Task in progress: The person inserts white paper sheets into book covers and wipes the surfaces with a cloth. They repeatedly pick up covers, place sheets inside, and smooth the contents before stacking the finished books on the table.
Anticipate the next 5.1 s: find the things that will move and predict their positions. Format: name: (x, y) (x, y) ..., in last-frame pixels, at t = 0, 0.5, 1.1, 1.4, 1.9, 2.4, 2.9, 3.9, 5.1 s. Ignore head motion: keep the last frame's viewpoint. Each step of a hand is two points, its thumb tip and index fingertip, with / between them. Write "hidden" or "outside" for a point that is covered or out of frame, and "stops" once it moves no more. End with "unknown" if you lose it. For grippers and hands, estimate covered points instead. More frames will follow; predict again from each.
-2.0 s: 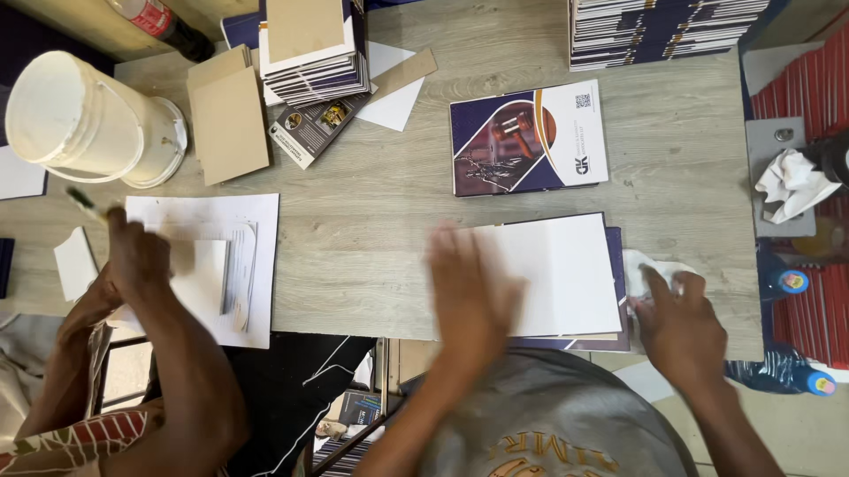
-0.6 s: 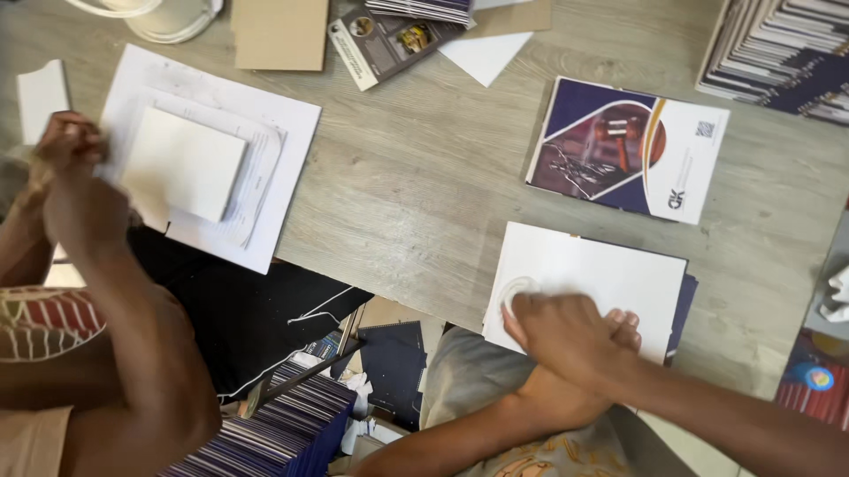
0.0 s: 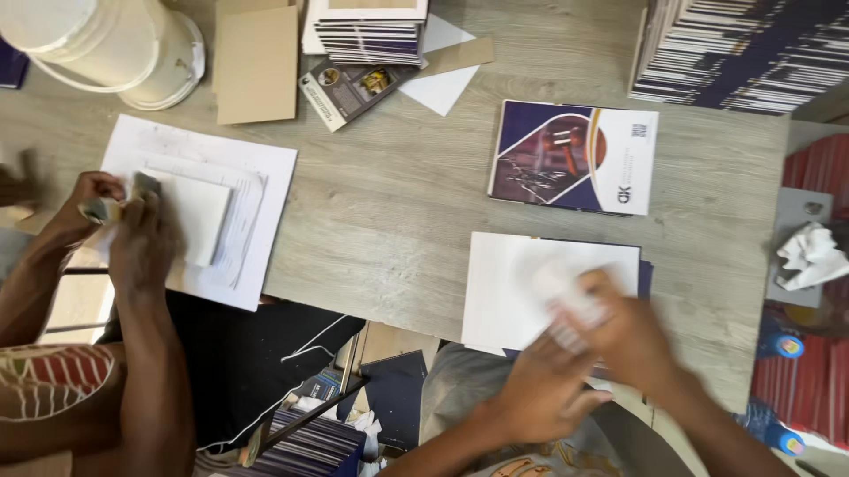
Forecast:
white cloth with red pattern: (562, 291) (695, 289) stops
navy book cover with white lining: (550, 298) (552, 300) (576, 148) (568, 152) stops
navy book cover with cardboard backing: (645, 281) (645, 281) (645, 281) (645, 281) (645, 281) (563, 310) (571, 316) (585, 315) (618, 310)
thick stack of cardboard-backed book covers: (645, 291) (645, 291) (645, 291) (645, 291) (645, 291) (558, 311) (563, 316) (573, 315) (606, 300)
left hand: (611, 404)/(608, 357) (499, 263)/(474, 235) (533, 122)/(501, 83) (534, 121)/(503, 88) (463, 198)/(458, 179) (484, 268)/(479, 250) (494, 273)/(493, 246) (496, 269)/(481, 231) (337, 174)/(354, 172)
right hand: (558, 319)/(578, 307) (621, 286)/(644, 260) (620, 131)/(680, 109) (603, 143)/(657, 126) (698, 219)/(681, 220) (653, 317)/(645, 282) (649, 307)/(643, 282) (631, 290)/(649, 251) (696, 313)/(692, 301)

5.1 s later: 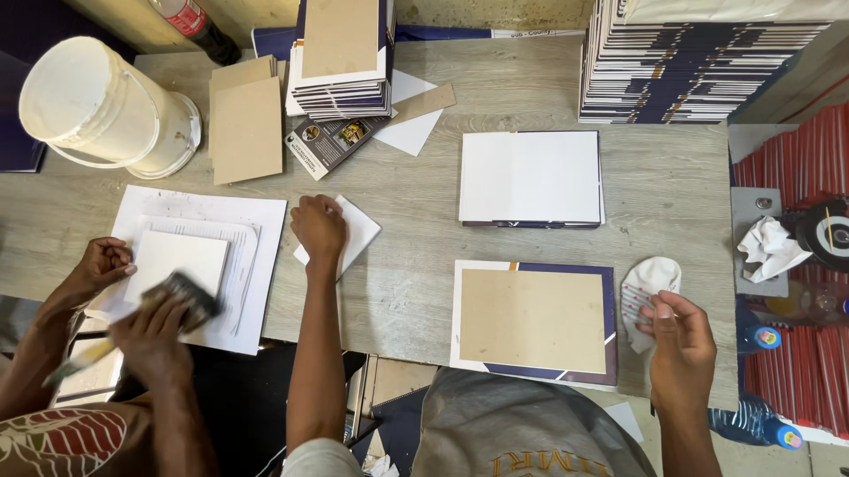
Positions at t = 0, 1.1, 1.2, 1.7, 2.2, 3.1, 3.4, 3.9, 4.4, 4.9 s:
navy book cover with cardboard backing: (533, 321) (533, 321) (533, 321) (542, 328) (579, 374) (587, 436) (594, 444) (542, 361) (534, 325) (516, 329)
folded white paper sheet: (348, 236) (537, 368) (536, 360) (539, 333) (559, 369) (564, 402) (565, 408) (529, 340) (527, 321) (520, 323)
left hand: (325, 223)/(340, 219) (464, 333)/(464, 335) (456, 297)/(448, 306) (482, 306)/(454, 279) (461, 321)/(457, 304) (466, 340)/(465, 348) (456, 345)/(462, 359) (433, 289)/(443, 308) (520, 339)/(475, 293) (624, 401)/(570, 326)
right hand: (665, 313)/(663, 303) (620, 394)/(618, 384) (639, 330)/(636, 334) (605, 311)/(619, 294) (646, 325)/(659, 366) (656, 341)/(669, 382) (655, 348)/(671, 388) (599, 367)/(634, 393) (592, 357)/(631, 379) (648, 300)/(665, 307)

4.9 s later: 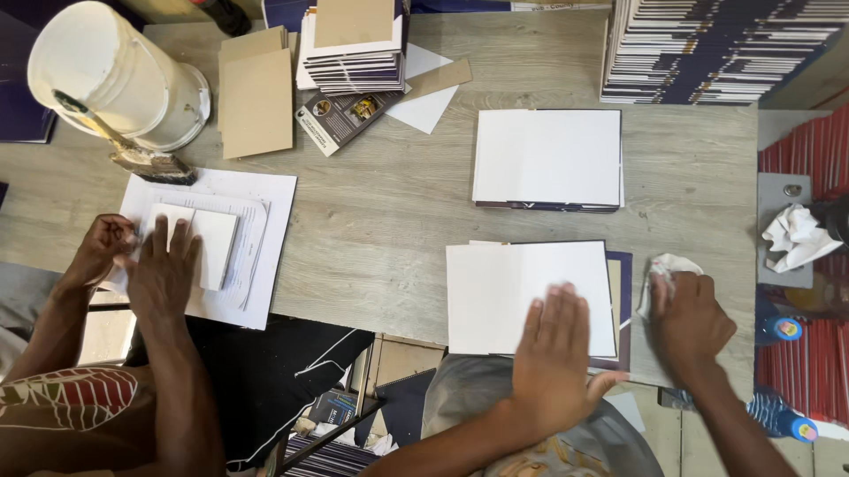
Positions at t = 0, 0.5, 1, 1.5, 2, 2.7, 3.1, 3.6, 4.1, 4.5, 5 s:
white cloth with red pattern: (667, 276) (526, 258) (442, 280) (574, 267) (586, 344) (619, 253) (682, 256) stops
navy book cover with cardboard backing: (531, 298) (515, 287) (504, 294) (510, 293) (515, 282) (528, 288) (532, 279) (552, 123) (549, 141) (567, 135) hidden
small stack of printed book covers: (547, 207) (547, 207) (547, 207) (547, 207) (547, 207) (547, 207) (547, 207) (547, 207) (547, 207) (570, 149) (556, 169)
left hand: (631, 382)/(580, 306) (626, 374)/(584, 326) (621, 376)/(583, 333) (469, 262)/(451, 249) (467, 259)/(460, 241) (465, 260)/(469, 244) (467, 251)/(476, 238) (479, 205)/(496, 177) (526, 128)/(504, 149) (511, 169)/(505, 129) (500, 188)/(487, 163)
right hand: (660, 285)/(677, 293) (551, 285)/(549, 287) (468, 294)/(477, 302) (590, 270)/(605, 294) (604, 339)/(602, 353) (633, 242)/(655, 240) (625, 267)/(629, 242) (643, 162)/(636, 183) (601, 151)/(610, 167) (613, 173)/(652, 122) (590, 199)/(613, 169)

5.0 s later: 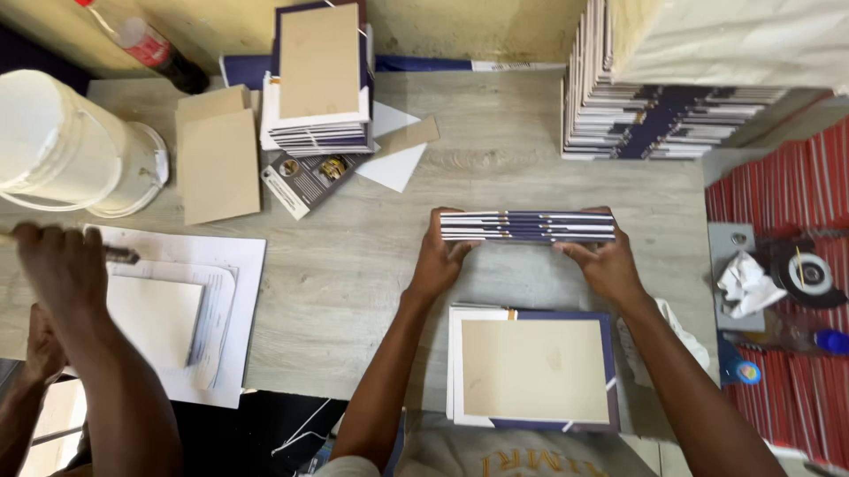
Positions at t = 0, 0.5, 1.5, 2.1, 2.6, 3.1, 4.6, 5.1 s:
small stack of printed book covers: (527, 227) (516, 221) (524, 215) (539, 231) (530, 242) (531, 244) (519, 438) (447, 354)
thick stack of cardboard-backed book covers: (532, 367) (532, 367) (532, 367) (532, 367) (532, 367) (532, 367) (614, 455) (599, 460)
navy book cover with cardboard backing: (533, 368) (533, 368) (533, 368) (533, 368) (533, 368) (533, 368) (635, 476) outside
left hand: (475, 249)/(461, 226) (481, 239)/(467, 217) (515, 244)/(534, 207) (499, 257)/(475, 233) (522, 258)/(521, 241) (511, 270)/(499, 227) (485, 402)/(484, 385) (414, 368)/(407, 360)
right hand: (561, 256)/(580, 227) (523, 252)/(544, 221) (531, 252)/(540, 211) (587, 256)/(589, 219) (539, 264)/(561, 245) (557, 272)/(582, 246) outside/(627, 450) unknown

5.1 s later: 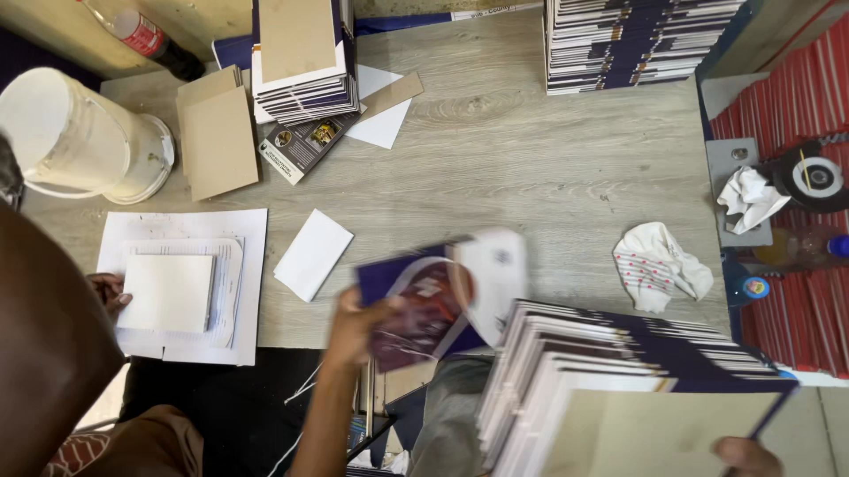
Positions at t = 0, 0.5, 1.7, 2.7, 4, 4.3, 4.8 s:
small stack of printed book covers: (442, 299) (459, 351) hidden hidden hidden hidden hidden
thick stack of cardboard-backed book covers: (600, 389) (575, 391) (520, 283) (497, 295) (483, 307) stops
navy book cover with cardboard backing: (615, 411) (584, 418) (527, 334) (501, 300) (503, 312) stops
folded white paper sheet: (313, 254) (313, 254) (313, 254) (313, 254) (381, 249) (418, 271) (498, 419)
left hand: (404, 306)/(398, 301) (474, 347)/(475, 355) (464, 349)/(448, 253) (450, 283)/(450, 263) (353, 272)/(354, 270) (389, 310)/(398, 293) (408, 371)/(413, 372)

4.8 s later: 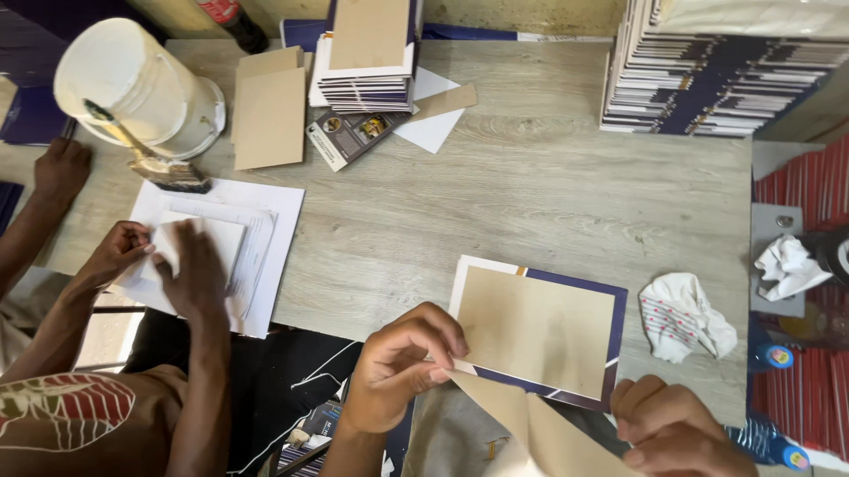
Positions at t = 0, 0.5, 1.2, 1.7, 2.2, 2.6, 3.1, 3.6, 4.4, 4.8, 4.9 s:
navy book cover with cardboard backing: (536, 331) (536, 331) (542, 331) (546, 356) (545, 375) (548, 382) (543, 384) (543, 386) (535, 333) (537, 327) (543, 332)
folded white paper sheet: (537, 435) (533, 342) (536, 346) (543, 373) (542, 385) (547, 391) (543, 392) (542, 393) (535, 333) (536, 325) (542, 330)
left hand: (452, 371)/(455, 373) (470, 288)/(460, 272) (478, 303)/(449, 258) (464, 317)/(448, 280) (451, 329)/(450, 313) (452, 334)/(453, 319) (445, 333)/(454, 332) (444, 327)/(451, 335) (576, 367)/(562, 309) (496, 315)/(456, 267) (524, 337)/(485, 281)
right hand: outside/(616, 461) (621, 332)/(622, 336) (617, 339)/(645, 305) (646, 345)/(665, 332) (655, 349)/(642, 356) (658, 349)/(652, 353) (656, 353)/(646, 367) (656, 355)/(641, 368) (605, 381)/(636, 380) (606, 375)/(644, 389) (629, 347)/(660, 338)

